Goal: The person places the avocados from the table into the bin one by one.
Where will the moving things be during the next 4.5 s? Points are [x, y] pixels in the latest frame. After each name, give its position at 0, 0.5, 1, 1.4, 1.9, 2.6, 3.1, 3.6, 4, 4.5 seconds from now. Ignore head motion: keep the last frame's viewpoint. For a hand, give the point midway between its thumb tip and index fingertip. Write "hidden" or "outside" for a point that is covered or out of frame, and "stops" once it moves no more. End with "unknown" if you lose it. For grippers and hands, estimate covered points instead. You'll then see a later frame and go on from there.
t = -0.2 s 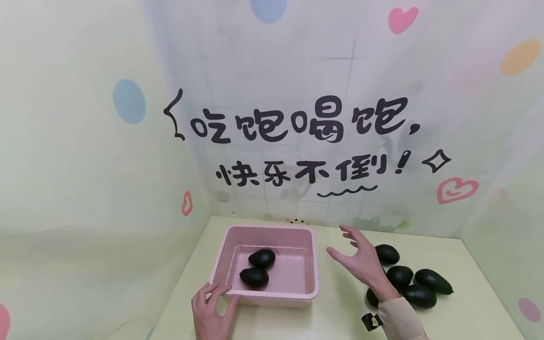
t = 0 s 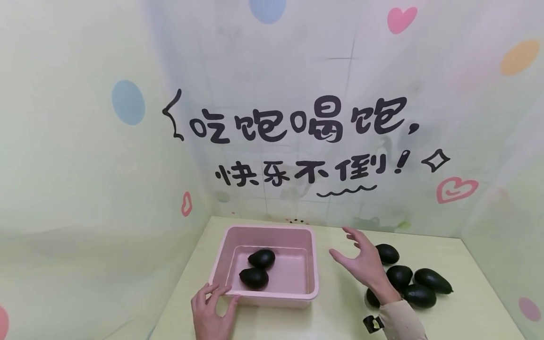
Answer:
right hand: [330, 239] [337, 245] [336, 251] [337, 255] [341, 261] [352, 271] [362, 281] [368, 287] [367, 292] [369, 293]

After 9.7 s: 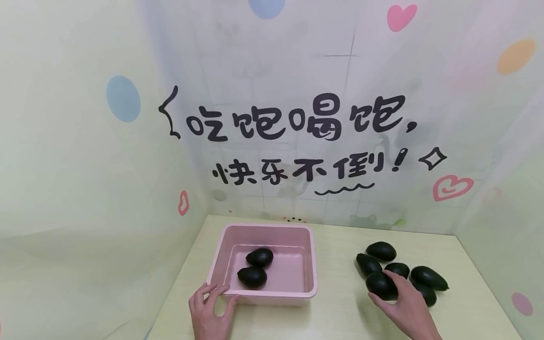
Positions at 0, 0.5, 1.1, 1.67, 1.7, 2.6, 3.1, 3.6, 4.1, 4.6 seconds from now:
dark green avocado: [382, 286] [380, 285] [377, 284] [375, 281] [375, 281] [363, 276] [359, 274] [354, 273] [352, 271] [346, 269]
right hand: [367, 282] [366, 282] [362, 279] [358, 277] [358, 277] [347, 271] [344, 270] [339, 269] [338, 268] [332, 266]

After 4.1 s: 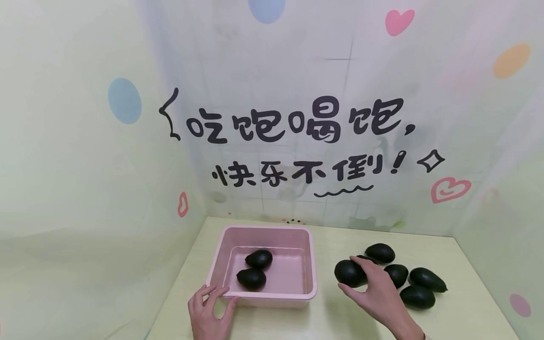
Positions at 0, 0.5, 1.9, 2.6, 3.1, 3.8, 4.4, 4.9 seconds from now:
dark green avocado: [351, 273] [345, 271] [328, 269] [317, 270] [311, 270] [306, 268] [298, 267] [291, 266]
right hand: [337, 269] [331, 268] [315, 266] [304, 268] [299, 268] [293, 265] [285, 264] [279, 264]

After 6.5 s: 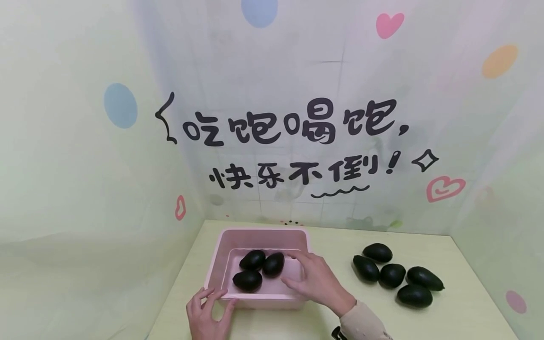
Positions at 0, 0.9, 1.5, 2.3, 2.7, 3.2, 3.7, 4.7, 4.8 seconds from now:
right hand: [276, 264] [284, 263] [292, 260] [300, 258] [303, 260] [307, 260] [310, 260] [318, 260] [318, 260]

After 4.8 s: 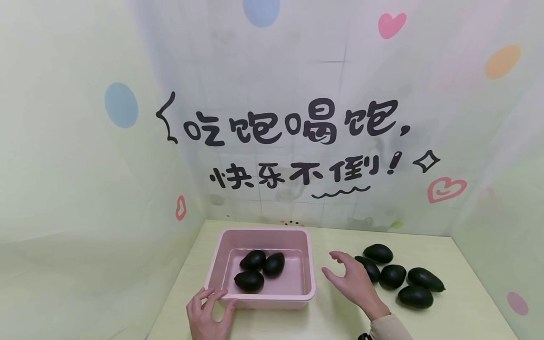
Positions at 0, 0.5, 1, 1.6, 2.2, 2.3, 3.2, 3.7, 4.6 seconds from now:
right hand: [319, 260] [321, 260] [324, 259] [329, 260] [334, 258] [335, 258] [343, 259] [348, 259] [353, 260]

